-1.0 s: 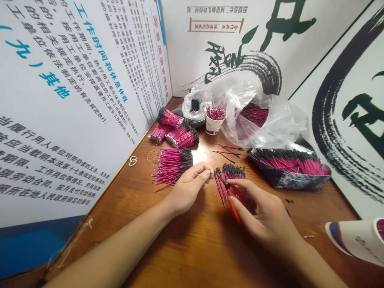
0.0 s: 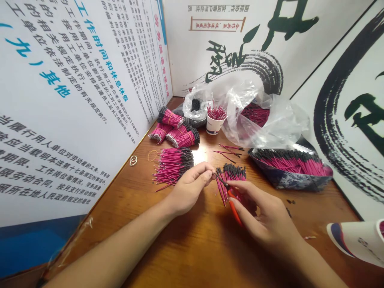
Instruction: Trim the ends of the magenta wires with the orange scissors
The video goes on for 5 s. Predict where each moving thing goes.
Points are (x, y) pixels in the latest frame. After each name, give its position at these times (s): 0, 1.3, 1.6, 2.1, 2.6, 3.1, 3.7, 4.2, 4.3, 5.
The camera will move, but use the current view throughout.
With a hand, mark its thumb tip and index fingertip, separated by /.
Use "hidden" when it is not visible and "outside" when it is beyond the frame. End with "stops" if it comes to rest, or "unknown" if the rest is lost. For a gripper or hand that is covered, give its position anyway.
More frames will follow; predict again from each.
magenta wire with black tip: hidden hidden hidden hidden hidden (214, 184) (216, 179) (209, 169) (207, 168) (209, 170)
left hand: (215, 171)/(213, 181) (187, 151)/(193, 152) (185, 156)/(189, 157) (217, 192)/(222, 192) (215, 196)/(218, 195) (208, 182)/(212, 185) (218, 182)/(220, 177) (212, 168)/(213, 171) stops
right hand: (233, 199)/(225, 186) (236, 194)/(232, 182) (235, 195)/(230, 183) (235, 191)/(232, 179) (234, 191)/(230, 181) (233, 192)/(230, 181) (236, 191)/(233, 179) (237, 195)/(234, 183) (235, 196)/(234, 185) (234, 197)/(229, 185)

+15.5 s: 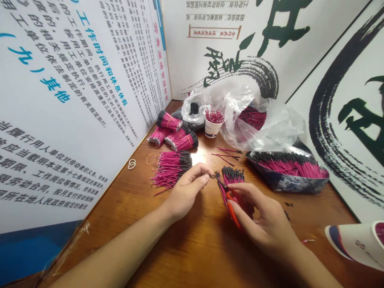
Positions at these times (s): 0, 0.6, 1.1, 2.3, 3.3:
orange-handled scissors: (230, 203) (233, 203) (238, 203) (230, 204) (230, 205)
right hand: (231, 203)/(226, 192) (234, 200)/(231, 187) (236, 197)/(233, 186) (231, 205)/(226, 194) (232, 206)/(227, 194)

